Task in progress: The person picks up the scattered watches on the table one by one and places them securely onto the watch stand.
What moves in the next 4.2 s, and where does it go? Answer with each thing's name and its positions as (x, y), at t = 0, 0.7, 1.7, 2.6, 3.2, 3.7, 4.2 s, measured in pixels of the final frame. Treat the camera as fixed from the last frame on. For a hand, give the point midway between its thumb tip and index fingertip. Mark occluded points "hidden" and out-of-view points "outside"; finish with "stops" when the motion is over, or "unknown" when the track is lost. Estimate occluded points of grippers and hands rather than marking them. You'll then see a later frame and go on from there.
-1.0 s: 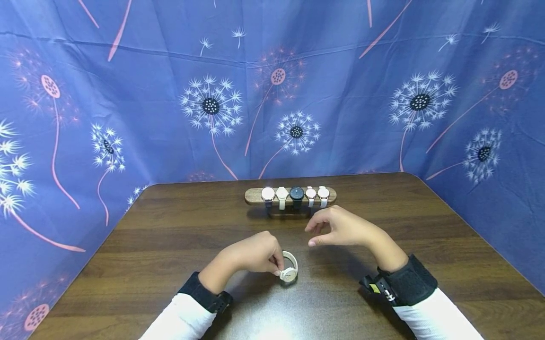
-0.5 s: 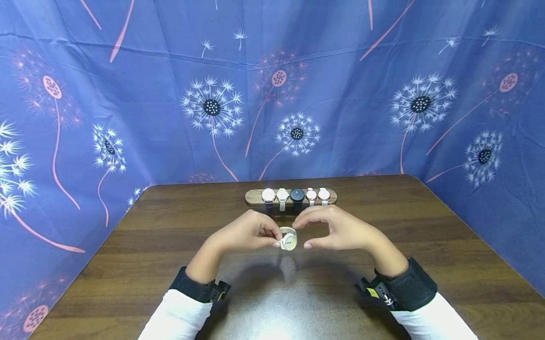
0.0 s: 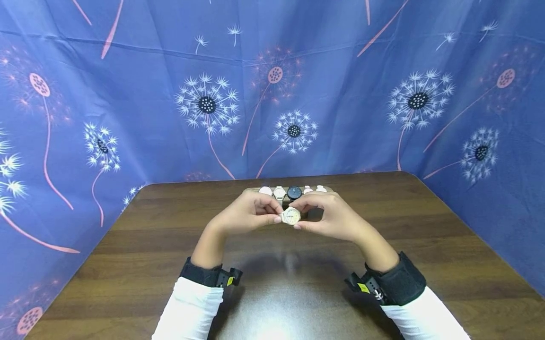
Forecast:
white-faced watch with cream strap: (291, 216) (298, 194) (285, 193) (249, 180) (235, 186) (239, 195) (241, 193)
left hand: (286, 221) (302, 199) (289, 193) (253, 181) (240, 188) (244, 197) (247, 196)
right hand: (298, 220) (304, 199) (298, 200) (341, 170) (349, 177) (339, 190) (337, 192)

